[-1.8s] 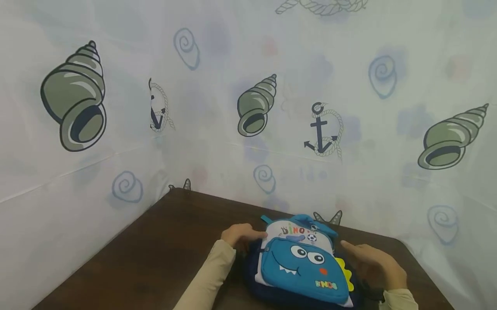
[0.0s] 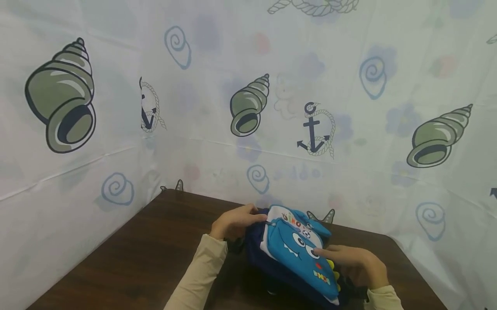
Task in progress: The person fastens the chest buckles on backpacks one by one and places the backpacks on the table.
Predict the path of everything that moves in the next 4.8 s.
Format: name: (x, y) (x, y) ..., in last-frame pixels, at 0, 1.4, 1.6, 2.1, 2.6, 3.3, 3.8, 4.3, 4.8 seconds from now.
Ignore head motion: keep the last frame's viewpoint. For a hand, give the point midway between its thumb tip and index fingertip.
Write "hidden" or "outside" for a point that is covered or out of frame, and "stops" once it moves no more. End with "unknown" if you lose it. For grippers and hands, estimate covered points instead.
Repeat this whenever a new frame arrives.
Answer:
blue dinosaur backpack: (292, 253) (293, 241) (293, 240) (291, 240) (289, 240) (289, 238) (291, 236) (292, 238) (304, 241)
left hand: (256, 216) (277, 189) (281, 190) (286, 189) (290, 189) (295, 192) (301, 196) (305, 201) (321, 222)
right hand: (314, 251) (301, 252) (299, 252) (294, 253) (292, 253) (287, 253) (285, 254) (302, 229) (328, 216)

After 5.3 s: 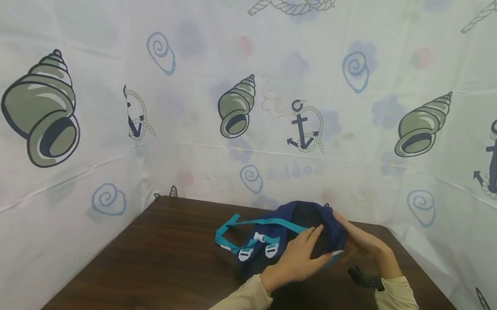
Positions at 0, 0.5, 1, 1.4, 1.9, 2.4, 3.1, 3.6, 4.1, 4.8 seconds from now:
blue dinosaur backpack: (293, 242) (285, 249) (286, 253) (284, 256) (284, 257) (289, 258) stops
left hand: (321, 238) (321, 270) (323, 289) (242, 240) (242, 245) (259, 251) (262, 212) (260, 211) (275, 221) (274, 221)
right hand: (322, 216) (319, 249) (308, 236) (270, 249) (267, 259) (265, 258) (287, 233) (297, 225) (293, 226) (291, 226)

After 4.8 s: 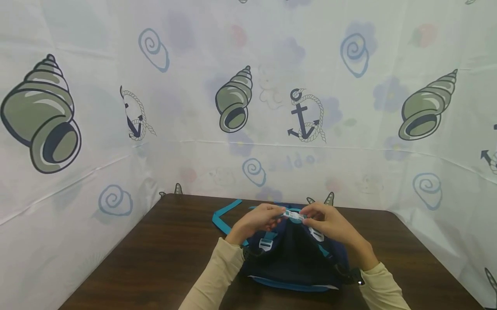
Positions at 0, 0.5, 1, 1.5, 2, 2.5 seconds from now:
right hand: (295, 219) (295, 219) (293, 218) (289, 216) (289, 211) (291, 215)

